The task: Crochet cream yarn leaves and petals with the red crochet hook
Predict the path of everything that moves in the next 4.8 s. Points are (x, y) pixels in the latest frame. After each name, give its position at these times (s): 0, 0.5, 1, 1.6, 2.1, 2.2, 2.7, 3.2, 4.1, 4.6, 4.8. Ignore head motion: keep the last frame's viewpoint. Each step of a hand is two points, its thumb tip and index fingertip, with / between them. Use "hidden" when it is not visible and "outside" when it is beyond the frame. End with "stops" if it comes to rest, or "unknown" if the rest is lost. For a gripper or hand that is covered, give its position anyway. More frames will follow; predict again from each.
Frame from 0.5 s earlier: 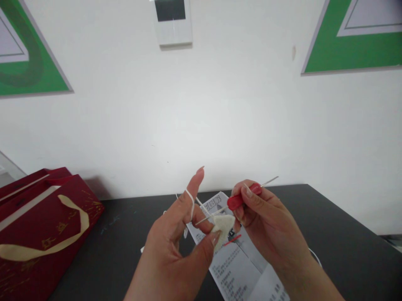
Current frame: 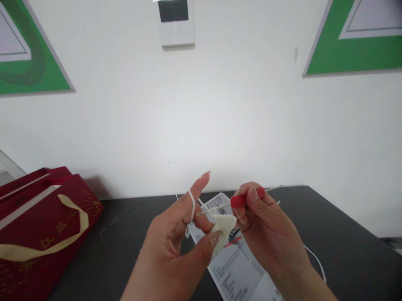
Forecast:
red crochet hook: (247, 198) (246, 195) (270, 190) (271, 193) (268, 193) (267, 195) (243, 201) (241, 200) (253, 244) (247, 207) (255, 209)
cream crocheted petal with working yarn: (223, 230) (222, 231) (214, 228) (217, 230) (218, 232) (218, 232) (224, 235) (223, 233) (219, 239) (228, 264) (234, 273)
left hand: (222, 227)/(208, 177) (221, 230)/(220, 234) (219, 223)/(226, 226) (219, 224)/(229, 226) (215, 229)/(224, 235) (217, 230)/(225, 233) (224, 231)/(203, 171) (223, 228)/(199, 171) (226, 222)/(209, 176) (233, 257)/(224, 193) (236, 268)/(232, 200)
right hand: (248, 187)/(243, 196) (248, 184)/(241, 191) (267, 178)/(262, 190) (270, 178)/(264, 192) (268, 180)/(263, 194) (268, 180)/(262, 195) (241, 188)/(236, 203) (240, 187)/(233, 200) (231, 239)/(232, 230) (249, 189)/(248, 208) (256, 191)/(254, 213)

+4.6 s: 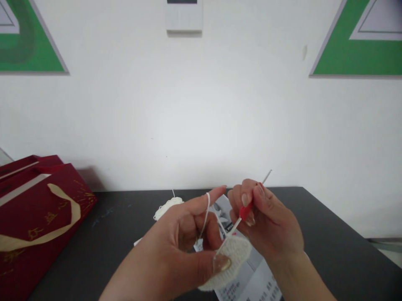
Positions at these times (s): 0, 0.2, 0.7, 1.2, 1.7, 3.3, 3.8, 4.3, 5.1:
red crochet hook: (250, 203) (259, 205) (282, 211) (301, 221) (306, 287) hidden (330, 252) (267, 196) (253, 198)
cream crocheted petal with working yarn: (229, 261) (234, 270) (239, 275) (238, 275) (227, 232) (219, 217) (229, 250) (232, 239) (216, 225)
left hand: (234, 254)/(225, 188) (236, 265)/(233, 196) (235, 270)/(238, 201) (234, 273)/(236, 203) (223, 229)/(222, 232) (215, 214)/(215, 204) (225, 244)/(221, 248) (228, 234)/(225, 237) (224, 214)/(213, 178)
right hand: (253, 185)/(251, 205) (260, 187)/(258, 210) (284, 196)/(279, 220) (301, 213)/(288, 232) (265, 278)/(265, 278) unknown

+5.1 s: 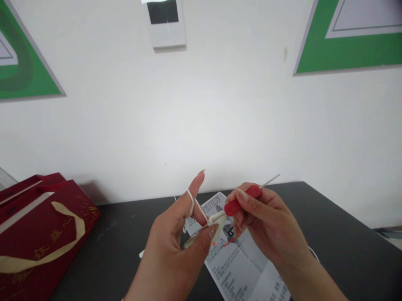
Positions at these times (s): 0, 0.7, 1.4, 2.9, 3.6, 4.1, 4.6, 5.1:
red crochet hook: (243, 200) (238, 246) (275, 210) (258, 195) (255, 202) (254, 236) (244, 246) (250, 223)
cream crocheted petal with working yarn: (210, 229) (205, 227) (210, 250) (223, 249) (215, 223) (210, 236) (210, 212) (201, 247)
left hand: (218, 218)/(206, 184) (211, 213)/(201, 176) (213, 250)/(212, 191) (227, 243)/(231, 210) (216, 213)/(212, 209) (217, 220)/(200, 175) (211, 209)/(201, 191) (206, 242)/(202, 179)
right hand: (238, 189)/(232, 202) (224, 242)/(214, 235) (272, 211)/(260, 212) (254, 187)/(251, 197) (244, 199)/(238, 200) (237, 233)/(230, 224) (229, 235)/(217, 223) (245, 229)/(232, 223)

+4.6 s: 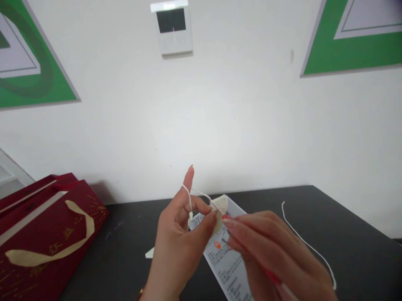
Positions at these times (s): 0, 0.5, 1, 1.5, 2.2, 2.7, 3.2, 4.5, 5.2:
red crochet hook: (252, 249) (259, 225) (286, 221) (290, 228) (263, 200) (262, 198) (249, 203) (250, 196) (244, 193)
cream crocheted petal with working yarn: (217, 214) (210, 248) (215, 271) (216, 292) (222, 267) (228, 255) (222, 236) (220, 236) (217, 220)
left hand: (218, 211)/(208, 193) (215, 244)/(209, 181) (213, 277)/(224, 194) (214, 296)/(238, 214) (225, 268)/(232, 205) (230, 255)/(233, 202) (229, 235)/(224, 190) (226, 235)/(214, 184) (222, 214)/(214, 178)
right hand: (237, 238)/(225, 225) (253, 232)/(241, 225) (291, 228)/(273, 228) (301, 234)/(280, 237) (261, 191)/(259, 204) (256, 188)/(256, 201) (245, 194)/(237, 201) (242, 192)/(239, 196) (241, 187)/(233, 190)

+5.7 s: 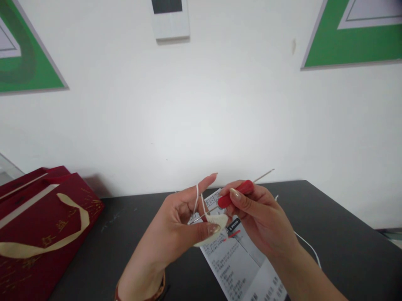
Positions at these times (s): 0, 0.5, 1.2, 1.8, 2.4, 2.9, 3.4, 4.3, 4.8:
red crochet hook: (236, 194) (235, 192) (244, 189) (258, 193) (261, 193) (257, 193) (257, 195) (257, 195) (262, 202)
cream crocheted petal with working yarn: (211, 228) (210, 223) (211, 219) (210, 215) (216, 217) (215, 226) (212, 224) (208, 222) (207, 237)
left hand: (223, 227)/(219, 187) (221, 222)/(217, 188) (222, 219)/(217, 202) (217, 211)/(208, 175) (226, 213)/(209, 176) (227, 223)/(214, 179) (226, 220)/(215, 187) (219, 211)/(208, 229) (220, 225)/(208, 234)
right hand: (229, 189)/(223, 193) (231, 186)/(227, 190) (239, 182)/(234, 187) (253, 186)/(248, 190) (254, 187)/(250, 190) (251, 189)/(246, 188) (253, 191)/(247, 193) (251, 191)/(248, 191) (257, 199)/(251, 200)

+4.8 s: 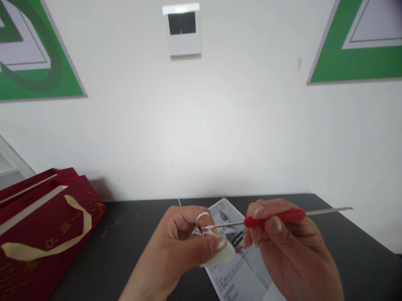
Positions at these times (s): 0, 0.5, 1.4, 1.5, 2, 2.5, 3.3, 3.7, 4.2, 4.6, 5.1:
red crochet hook: (275, 218) (271, 215) (341, 250) (323, 228) (321, 232) (316, 234) (318, 238) (312, 235) (291, 227) (279, 221) (256, 207)
cream crocheted petal with working yarn: (217, 252) (224, 247) (216, 232) (216, 238) (226, 251) (226, 256) (225, 258) (226, 260) (231, 254) (229, 235) (219, 225)
left hand: (231, 240)/(218, 249) (233, 234)/(223, 252) (216, 224)/(224, 240) (225, 226)/(223, 246) (231, 242)/(223, 243) (229, 247)/(223, 240) (225, 244)/(219, 233) (227, 251)/(219, 238) (236, 243)/(228, 247) (238, 226)/(230, 244) (226, 219)/(215, 194)
right hand: (270, 215)/(264, 216) (260, 209)/(260, 210) (321, 238)/(310, 235) (316, 220)/(303, 224) (310, 223)/(299, 228) (303, 229)/(295, 232) (299, 229)/(297, 229) (299, 226)/(295, 231) (279, 219)/(275, 221) (275, 215)/(274, 216) (253, 199)/(249, 205)

